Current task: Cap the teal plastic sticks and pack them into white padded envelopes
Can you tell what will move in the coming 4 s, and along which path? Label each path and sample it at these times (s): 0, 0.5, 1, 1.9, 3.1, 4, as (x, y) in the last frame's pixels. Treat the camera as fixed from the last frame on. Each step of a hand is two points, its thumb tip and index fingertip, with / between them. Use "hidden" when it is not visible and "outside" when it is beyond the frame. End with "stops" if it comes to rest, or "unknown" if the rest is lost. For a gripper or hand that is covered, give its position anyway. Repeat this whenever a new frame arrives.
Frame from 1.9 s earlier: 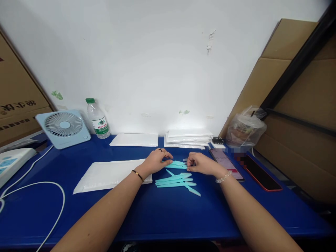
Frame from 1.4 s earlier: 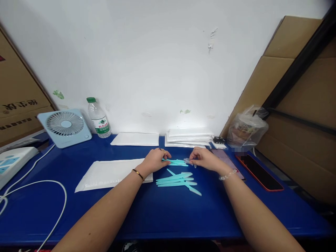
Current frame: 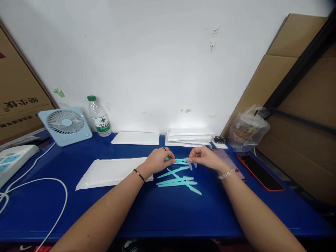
left hand: (174, 159)/(172, 161) (172, 165)/(173, 156) (175, 162)/(174, 160) (180, 174)/(177, 173) (168, 166)/(165, 165) (172, 162)/(169, 163)
right hand: (189, 161)/(191, 161) (188, 166)/(189, 163) (188, 166)/(189, 166) (191, 178)/(192, 178) (194, 170)/(195, 171) (189, 160)/(185, 157)

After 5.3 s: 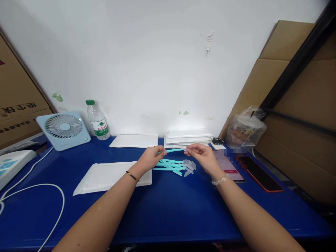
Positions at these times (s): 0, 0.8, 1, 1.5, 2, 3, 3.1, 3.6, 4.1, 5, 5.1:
left hand: (167, 152)/(164, 157) (168, 170)/(167, 168) (168, 167)/(166, 167) (167, 160)/(165, 163) (168, 158)/(166, 161) (167, 161)/(166, 162) (168, 160)/(166, 162) (169, 160)/(167, 161) (168, 159)/(168, 158) (168, 162)/(165, 163) (167, 160)/(165, 162)
right hand: (190, 151)/(188, 148) (187, 157)/(186, 156) (188, 163)/(188, 162) (190, 154)/(186, 152) (191, 147)/(192, 153) (188, 153)/(192, 156) (187, 159)/(189, 160) (183, 161)/(183, 162) (187, 153)/(186, 154) (190, 160)/(186, 161) (190, 160)/(186, 160)

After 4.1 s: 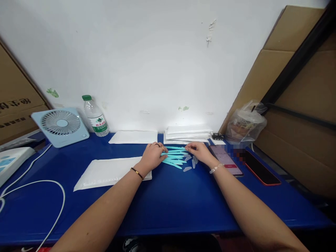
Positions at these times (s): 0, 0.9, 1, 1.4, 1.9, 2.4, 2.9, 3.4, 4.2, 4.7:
left hand: (167, 155)/(168, 153) (167, 158)/(165, 159) (167, 156)/(165, 158) (168, 155)/(165, 157) (168, 159)/(167, 160) (166, 160)/(166, 162) (167, 158)/(165, 159) (169, 156)/(168, 156) (167, 161)/(166, 162) (167, 159)/(166, 160)
right hand: (186, 148)/(186, 150) (190, 156)/(186, 156) (190, 155)/(186, 156) (186, 156)/(182, 157) (189, 163)/(189, 163) (189, 157)/(188, 158) (188, 157)/(188, 158) (185, 155)/(183, 155) (189, 156)/(188, 158) (186, 157)/(185, 160)

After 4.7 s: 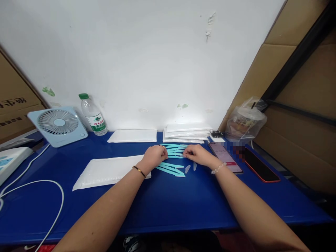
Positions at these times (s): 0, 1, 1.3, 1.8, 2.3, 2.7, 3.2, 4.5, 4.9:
left hand: (166, 157)/(165, 158) (167, 159)/(166, 160) (167, 157)/(165, 160) (169, 156)/(168, 159) (169, 165)/(167, 164) (169, 161)/(167, 164) (170, 155)/(166, 159) (173, 157)/(171, 159) (174, 152)/(172, 154)
right hand: (185, 155)/(184, 158) (194, 156)/(194, 157) (187, 156)/(184, 158) (180, 157)/(177, 159) (188, 170)/(188, 169) (188, 163)/(188, 165) (190, 156)/(188, 156) (191, 161)/(190, 159) (189, 141)/(186, 137)

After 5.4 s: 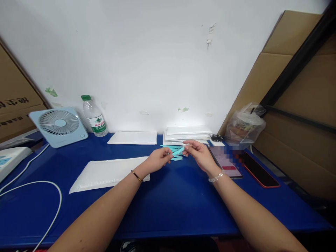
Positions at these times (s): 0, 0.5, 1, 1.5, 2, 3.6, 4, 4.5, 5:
bunch of teal plastic sticks: (176, 152) (176, 153) (180, 156) (178, 160) (182, 160) (181, 157) (195, 154) (194, 166) (189, 166)
white padded envelope: (108, 174) (108, 174) (108, 174) (108, 174) (108, 174) (108, 174) (112, 173) (137, 143) (152, 150)
left hand: (174, 156)/(171, 158) (173, 166)/(172, 150) (177, 161)/(173, 153) (175, 161)/(176, 154) (176, 160)/(175, 155) unknown
right hand: (186, 147)/(183, 143) (183, 158)/(182, 153) (183, 160)/(180, 154) (184, 162)/(181, 159) (186, 162)/(183, 157) (173, 157)/(169, 153) (181, 147)/(180, 147) (176, 158)/(174, 148) (181, 159)/(177, 156)

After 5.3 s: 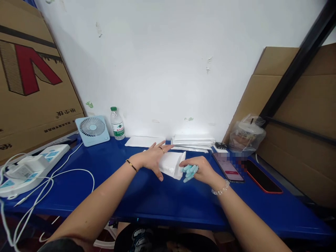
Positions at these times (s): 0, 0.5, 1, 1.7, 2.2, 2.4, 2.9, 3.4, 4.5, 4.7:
bunch of teal plastic sticks: (191, 172) (232, 131) (185, 129) hidden hidden hidden hidden hidden hidden hidden
white padded envelope: (166, 162) (177, 150) (171, 156) (169, 153) (183, 125) (190, 136) stops
white padded envelope: (145, 141) (145, 141) (145, 141) (145, 141) (145, 141) (145, 141) (143, 142) (149, 133) (168, 136) (168, 137)
left hand: (161, 179)/(174, 147) (177, 162)/(180, 145) (182, 155)/(179, 138) (167, 147)/(166, 139) (143, 136)/(138, 131) (138, 136)/(136, 133) (137, 145)/(136, 145) (161, 145)/(147, 135) (178, 143)/(178, 140) (166, 145)/(176, 138)
right hand: (188, 169)/(180, 168) (224, 124)/(214, 133) (170, 131)/(171, 131) (167, 129)/(164, 116) (200, 118)/(200, 123) (205, 130)/(207, 133) (157, 150)/(155, 144) (157, 157)/(154, 151) (186, 151)/(184, 153) (187, 148)/(186, 154)

